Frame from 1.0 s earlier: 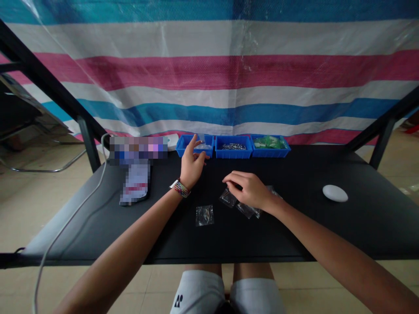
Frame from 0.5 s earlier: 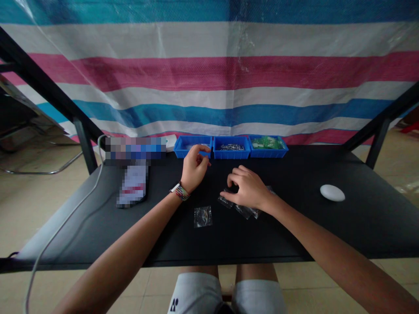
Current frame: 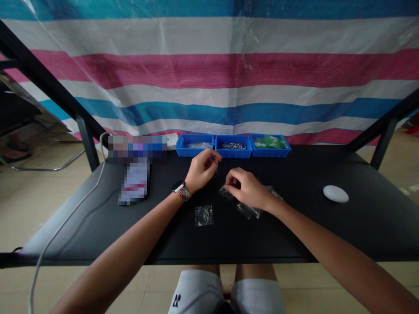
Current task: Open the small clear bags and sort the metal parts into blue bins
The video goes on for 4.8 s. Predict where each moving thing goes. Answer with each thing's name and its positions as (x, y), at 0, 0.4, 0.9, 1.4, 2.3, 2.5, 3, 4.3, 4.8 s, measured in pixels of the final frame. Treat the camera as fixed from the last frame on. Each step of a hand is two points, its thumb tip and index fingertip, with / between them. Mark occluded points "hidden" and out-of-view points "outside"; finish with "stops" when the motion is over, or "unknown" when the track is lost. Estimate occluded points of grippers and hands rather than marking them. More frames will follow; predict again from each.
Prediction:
small clear plastic bag: (227, 192) (230, 176) (230, 180) (230, 175) (229, 168) (226, 164) (204, 143) hidden hidden
small clear plastic bag: (204, 215) (204, 215) (204, 215) (204, 215) (204, 215) (204, 215) (204, 215) (232, 163) (228, 167)
left hand: (218, 164)/(220, 161) (233, 175)/(227, 179) (231, 174)/(227, 180) (233, 174)/(228, 177) (234, 175)/(229, 173) (230, 168)/(224, 167) (206, 146)/(202, 147) (232, 172)/(227, 171) (233, 174)/(227, 174)
right hand: (226, 186)/(229, 188) (230, 170)/(235, 171) (230, 172)/(232, 174) (231, 171)/(233, 169) (231, 169)/(236, 168) (232, 169)/(235, 161) (229, 178)/(226, 172) (232, 167)/(235, 174) (230, 173)/(232, 176)

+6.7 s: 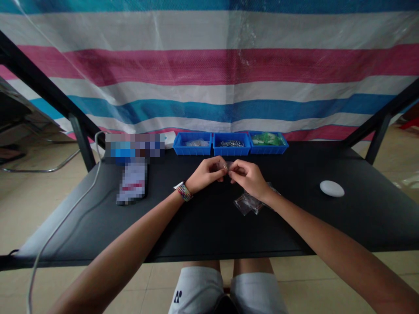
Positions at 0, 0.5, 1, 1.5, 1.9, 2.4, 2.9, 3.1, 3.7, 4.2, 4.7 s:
small clear plastic bag: (228, 166) (227, 160) (206, 142) hidden hidden hidden hidden hidden hidden hidden hidden
small clear plastic bag: hidden hidden hidden (253, 184) (252, 183) (252, 181) (239, 164) (235, 170) (228, 166) (231, 164) (231, 163)
left hand: (230, 173)/(225, 172) (230, 168)/(224, 168) (208, 146)/(201, 142) (200, 148)/(198, 144) (208, 152)/(207, 149) (212, 159)/(214, 156) (223, 165)/(224, 161) (233, 172)/(231, 162) (234, 172)/(229, 166) (232, 168)/(227, 162) (233, 168)/(226, 163)
right hand: (227, 173)/(231, 175) (229, 168)/(230, 172) (233, 165)/(230, 164) (237, 161)/(236, 162) (254, 185)/(251, 176) (254, 180)/(255, 177) (240, 158)/(242, 154) (233, 164)/(234, 164) (229, 168)/(230, 166) (231, 164)/(236, 166) (228, 171)/(232, 171)

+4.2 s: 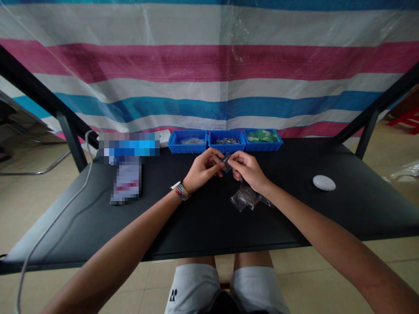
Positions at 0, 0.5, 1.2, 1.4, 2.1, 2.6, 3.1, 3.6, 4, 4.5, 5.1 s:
small clear plastic bag: (226, 161) (226, 160) (227, 159) (227, 159) (229, 159) (227, 159) (228, 158) (215, 147) (193, 138) hidden hidden
small clear plastic bag: hidden hidden hidden hidden hidden hidden hidden (249, 191) (249, 191) (249, 191) (234, 174)
left hand: (227, 165)/(223, 159) (228, 165)/(221, 160) (225, 162)/(220, 168) (226, 162)/(220, 168) (229, 166)/(224, 166) (228, 166)/(221, 170) (226, 166)/(226, 153) (212, 148)/(211, 147) (191, 141)/(189, 135) (193, 143)/(195, 136) (237, 184)/(234, 166)
right hand: (227, 161)/(232, 163) (224, 168)/(228, 168) (225, 167)/(228, 167) (224, 167)/(228, 167) (225, 168)/(228, 168) (225, 169)/(226, 168) (226, 165)/(230, 167) (230, 159)/(228, 167) (229, 161)/(228, 168) (230, 161)/(228, 167) (251, 150)/(241, 147)

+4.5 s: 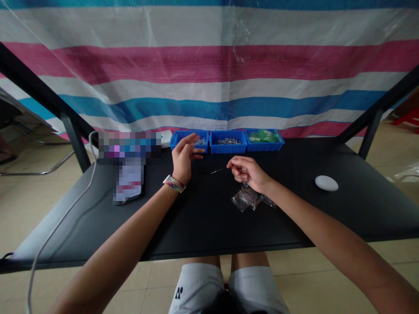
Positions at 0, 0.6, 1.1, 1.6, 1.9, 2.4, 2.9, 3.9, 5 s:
small clear plastic bag: (250, 192) (235, 174) (224, 160) (222, 161) (224, 159) (222, 161) (222, 166) (224, 162) (225, 157)
left hand: (195, 143)/(196, 136) (239, 184)/(235, 166) (226, 164)/(222, 163) (230, 164)/(223, 164) (229, 164)/(221, 166) (229, 165)/(224, 163) (227, 163)/(221, 165) (229, 166)/(225, 163) (228, 165)/(226, 150)
right hand: (232, 161)/(229, 167) (252, 150)/(242, 147) (228, 165)/(229, 157) (224, 165)/(228, 164) (226, 165)/(230, 162) (225, 166)/(227, 165) (224, 168)/(226, 164) (226, 165)/(231, 164) (228, 162)/(233, 155)

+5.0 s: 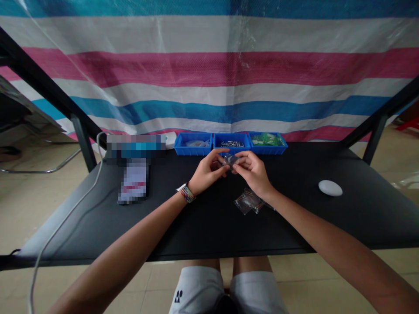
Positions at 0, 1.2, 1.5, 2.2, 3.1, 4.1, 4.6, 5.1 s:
small clear plastic bag: (244, 204) (244, 204) (244, 204) (244, 204) (244, 204) (242, 200) (229, 178) (229, 171)
thin metal pin: hidden (223, 175) (223, 175) (223, 175) (231, 166) hidden hidden hidden
left hand: (231, 168)/(229, 153) (210, 156)/(213, 149) (221, 172)/(225, 170) (217, 175)/(220, 175) (228, 164)/(227, 156) (224, 175)/(230, 171) (231, 172)/(231, 176) (231, 176)/(226, 176)
right hand: (232, 166)/(236, 158) (231, 177)/(232, 177) (237, 201)/(237, 190) (235, 178)/(233, 176) (235, 165)/(238, 165) (245, 198)/(244, 187) (231, 175)/(238, 170) (228, 172)/(233, 171)

